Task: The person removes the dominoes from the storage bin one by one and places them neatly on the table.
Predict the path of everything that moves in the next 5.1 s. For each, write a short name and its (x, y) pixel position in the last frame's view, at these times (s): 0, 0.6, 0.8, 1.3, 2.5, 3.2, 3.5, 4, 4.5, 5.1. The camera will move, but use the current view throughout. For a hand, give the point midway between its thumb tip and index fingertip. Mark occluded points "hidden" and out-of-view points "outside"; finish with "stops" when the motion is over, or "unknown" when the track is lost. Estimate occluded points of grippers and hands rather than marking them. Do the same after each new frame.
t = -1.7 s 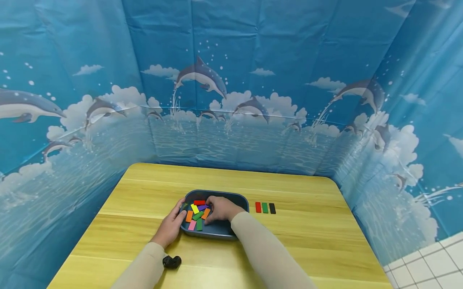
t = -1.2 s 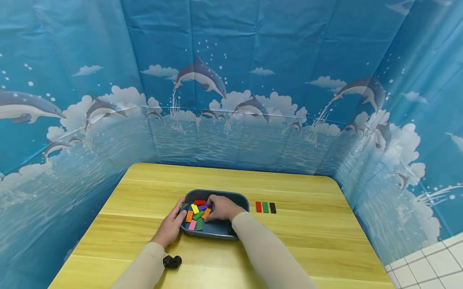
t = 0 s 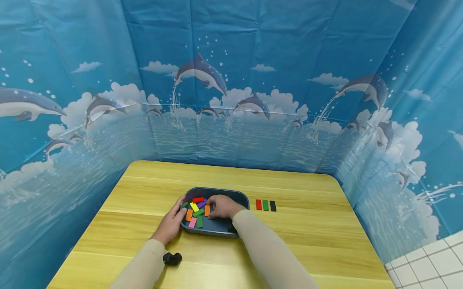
orange domino: (207, 210) (210, 208) (213, 206) (230, 193) (284, 205) (282, 205) stops
right hand: (214, 211) (218, 209) (220, 207) (236, 193) (291, 205) (289, 206) stops

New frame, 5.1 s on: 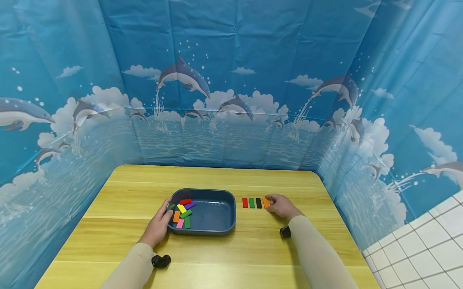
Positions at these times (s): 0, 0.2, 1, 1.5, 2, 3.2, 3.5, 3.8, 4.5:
right hand: (273, 204) (273, 204) (273, 204) (273, 204) (271, 188) (198, 192) (195, 196) (196, 204) (195, 211)

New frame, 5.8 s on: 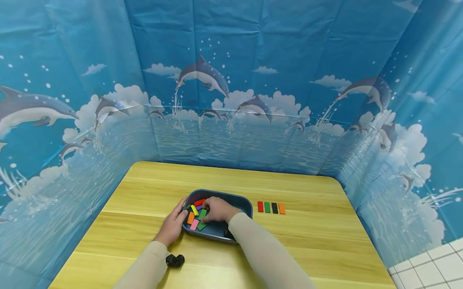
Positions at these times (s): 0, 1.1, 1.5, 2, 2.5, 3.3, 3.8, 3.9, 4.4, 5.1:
green domino: (202, 214) (202, 214) (202, 214) (203, 212) (205, 212) (205, 212) (207, 208) (208, 206) (228, 193) (282, 196)
right hand: (209, 216) (208, 217) (208, 217) (209, 214) (211, 212) (212, 213) (214, 209) (215, 208) (235, 194) (289, 197)

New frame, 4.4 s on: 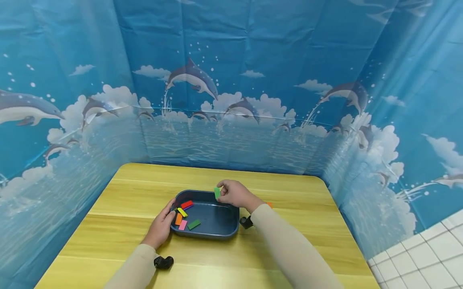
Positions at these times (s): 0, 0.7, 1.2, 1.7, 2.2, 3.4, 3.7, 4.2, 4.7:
green domino: (217, 193) (270, 195) (279, 206) (277, 207) stops
right hand: (224, 194) (277, 196) (286, 207) (284, 209) (283, 208) (282, 208) (282, 208) (285, 201) (268, 181)

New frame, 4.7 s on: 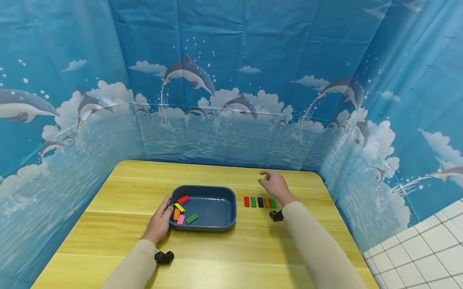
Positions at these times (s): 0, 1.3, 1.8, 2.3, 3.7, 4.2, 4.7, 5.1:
yellow domino: (179, 207) (179, 207) (179, 207) (180, 207) (183, 207) (189, 202) (197, 197) (207, 194)
right hand: (266, 177) (194, 200) (189, 205) (187, 206) (190, 209) (196, 205) (204, 199) (214, 196)

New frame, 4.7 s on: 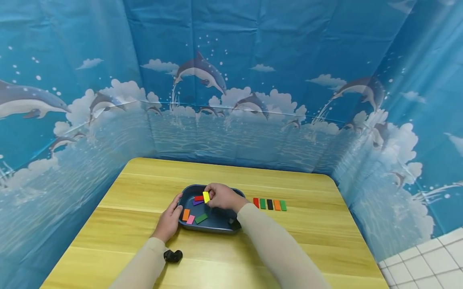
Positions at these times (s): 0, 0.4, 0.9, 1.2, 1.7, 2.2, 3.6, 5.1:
yellow domino: (206, 197) (217, 195) (239, 194) (254, 200) (259, 214) (258, 218) (257, 216) hidden
right hand: (213, 199) (223, 197) (245, 195) (260, 202) (266, 216) (265, 221) (264, 217) (226, 201)

